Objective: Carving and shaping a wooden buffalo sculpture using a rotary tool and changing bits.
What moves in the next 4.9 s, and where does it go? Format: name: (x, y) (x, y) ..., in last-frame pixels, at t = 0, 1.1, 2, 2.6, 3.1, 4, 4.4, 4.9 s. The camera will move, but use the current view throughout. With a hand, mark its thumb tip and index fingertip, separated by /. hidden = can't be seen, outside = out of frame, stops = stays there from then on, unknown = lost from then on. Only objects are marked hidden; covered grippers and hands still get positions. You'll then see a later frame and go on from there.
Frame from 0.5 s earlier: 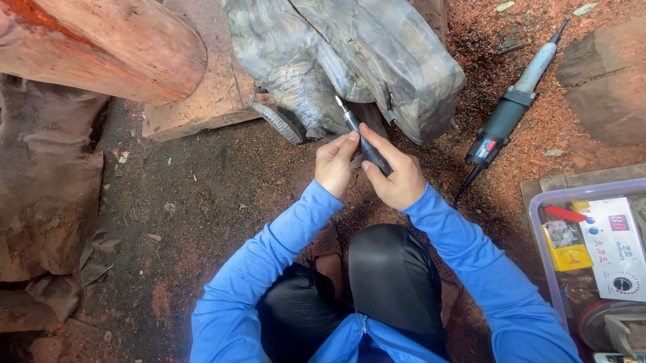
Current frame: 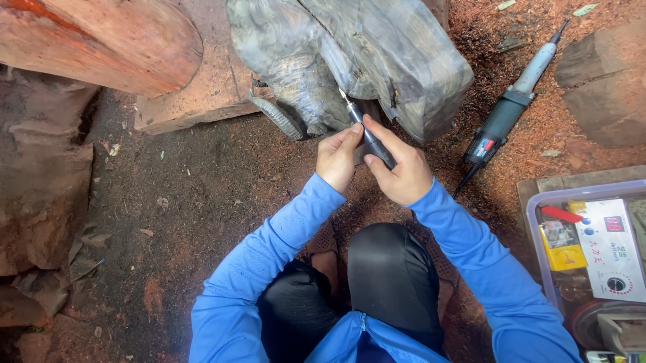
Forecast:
black handheld rotary carving tool: (371, 142) (370, 141) (369, 148) (379, 158) (387, 167) (457, 196) (513, 148) (464, 87)
gray-green wooden buffalo sculpture: (350, 54) (350, 54) (350, 54) (350, 54) (350, 54) (350, 54) (350, 54) (326, 45)
left hand: (359, 127)/(371, 132) (359, 128)/(369, 132) (362, 138)/(370, 139) (373, 150)/(379, 149) (380, 160)/(385, 160) (376, 205)/(380, 198) (282, 118)/(306, 124) (253, 86)/(281, 65)
right hand: (367, 159)/(362, 119) (365, 160)/(363, 120) (366, 166)/(361, 130) (375, 178)/(375, 143) (384, 184)/(377, 148) (433, 208)/(438, 191) (459, 144)/(483, 108) (421, 83)/(449, 94)

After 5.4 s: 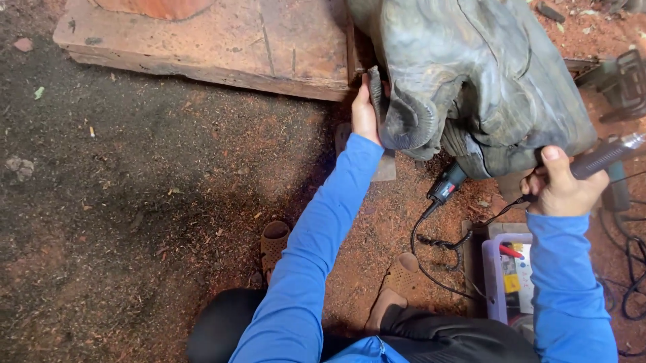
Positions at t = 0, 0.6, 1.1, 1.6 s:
black handheld rotary carving tool: (593, 161) (616, 160) outside (644, 148)
gray-green wooden buffalo sculpture: (468, 73) (474, 72) (477, 48) (501, 65)
left hand: (364, 80)/(380, 73) (364, 76)/(378, 67) (369, 79)/(399, 92) (462, 47)/(479, 72)
right hand: (554, 147)/(556, 164) (573, 145)/(577, 165) (607, 137)/(607, 147) (624, 136)/(607, 151)

